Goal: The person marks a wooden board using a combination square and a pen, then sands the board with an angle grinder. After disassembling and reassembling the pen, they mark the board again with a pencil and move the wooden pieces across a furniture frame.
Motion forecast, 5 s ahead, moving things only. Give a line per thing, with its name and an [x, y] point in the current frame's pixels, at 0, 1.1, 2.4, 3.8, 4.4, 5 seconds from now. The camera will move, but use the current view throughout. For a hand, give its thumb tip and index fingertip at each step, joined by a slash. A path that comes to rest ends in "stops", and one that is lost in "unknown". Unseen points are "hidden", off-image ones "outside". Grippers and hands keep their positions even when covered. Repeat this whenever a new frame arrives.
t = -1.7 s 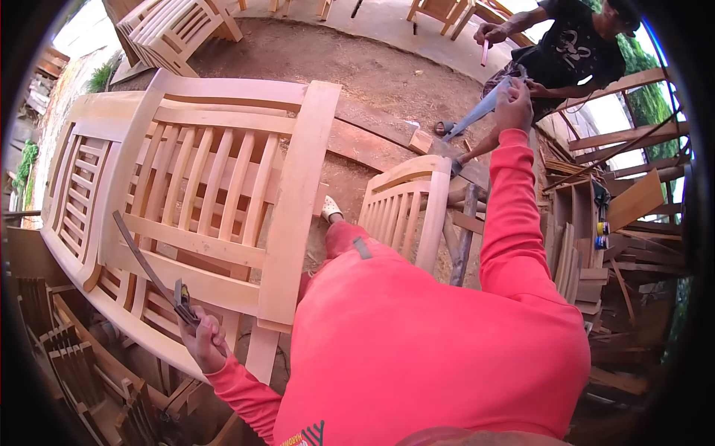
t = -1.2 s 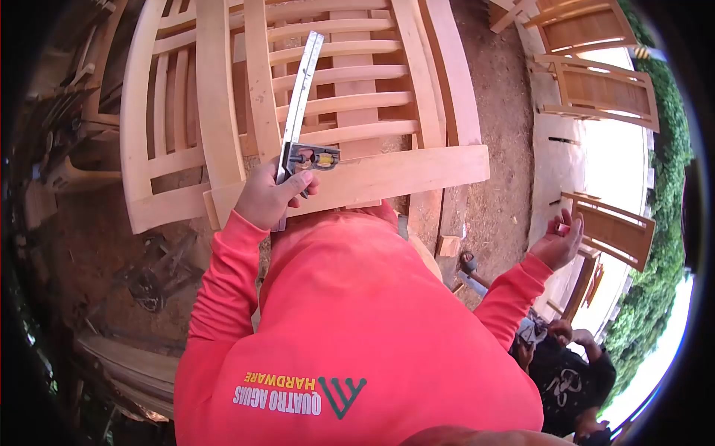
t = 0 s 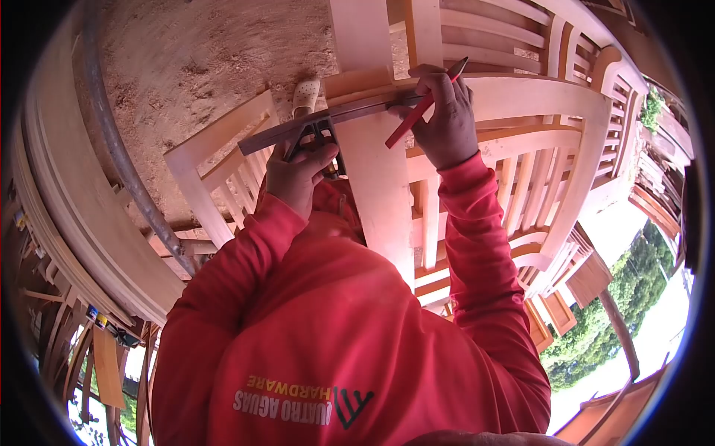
metal combination square: [318, 122] [341, 114] [328, 115] stops
red carpenter pencil: [426, 104] [446, 106] [483, 78] [421, 70] [426, 80] [457, 83]
left hand: [329, 148]/[314, 133] [331, 136]/[325, 135] [328, 139]/[323, 139] [331, 136]/[327, 135] [332, 138]/[327, 138] [333, 134]/[334, 137]
right hand: [398, 110]/[417, 79] [420, 98]/[443, 90] [443, 68]/[427, 64] [392, 85]/[384, 86] [388, 92]/[384, 90] [422, 89]/[413, 82]

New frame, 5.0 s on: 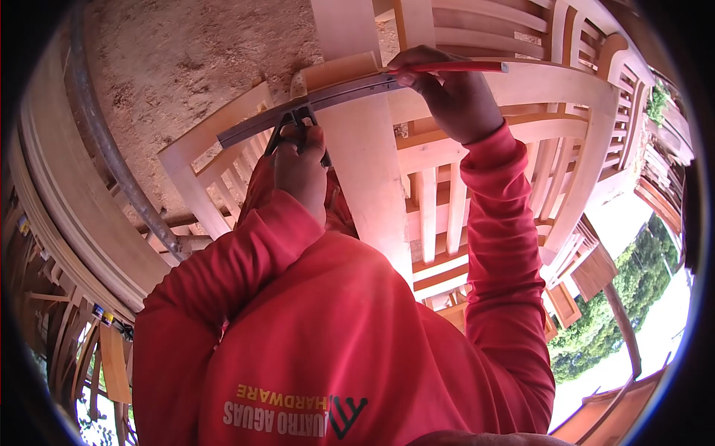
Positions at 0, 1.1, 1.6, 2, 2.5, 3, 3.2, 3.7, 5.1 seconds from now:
metal combination square: [304, 107] [330, 118] [502, 185] [515, 157] stops
red carpenter pencil: [447, 67] outside hidden hidden hidden hidden hidden hidden hidden
left hand: [316, 128]/[318, 130] [322, 136]/[314, 141] [474, 158]/[461, 155] [506, 150]/[498, 139] [504, 127]/[503, 112] [413, 91]/[445, 83] [370, 72]/[388, 60] [371, 76]/[363, 65] [403, 71]/[387, 62]
right hand: [408, 75]/[397, 68] outside/[560, 432] outside unknown

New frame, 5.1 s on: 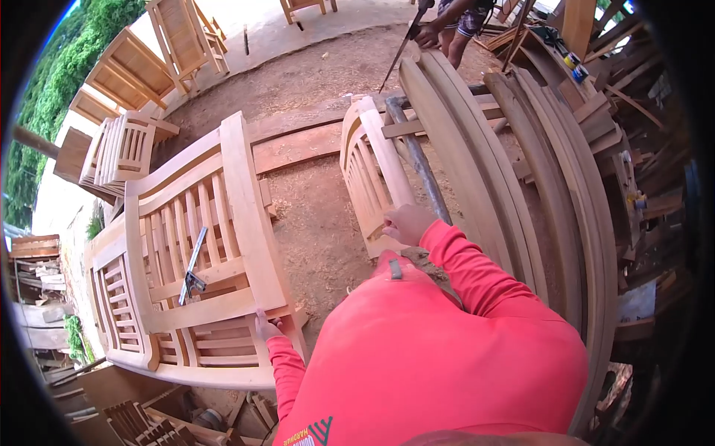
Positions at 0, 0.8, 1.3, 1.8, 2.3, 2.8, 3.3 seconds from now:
left hand: [255, 308]/[263, 309] [255, 310]/[263, 309] [257, 309]/[265, 309] [253, 310]/[243, 313] [249, 276]/[241, 277] [251, 277]/[249, 280] [251, 276]/[249, 279]
right hand: [388, 231]/[393, 225] [381, 298]/[383, 292] [374, 287]/[378, 278] [447, 205]/[456, 192] [507, 212]/[524, 206] stops

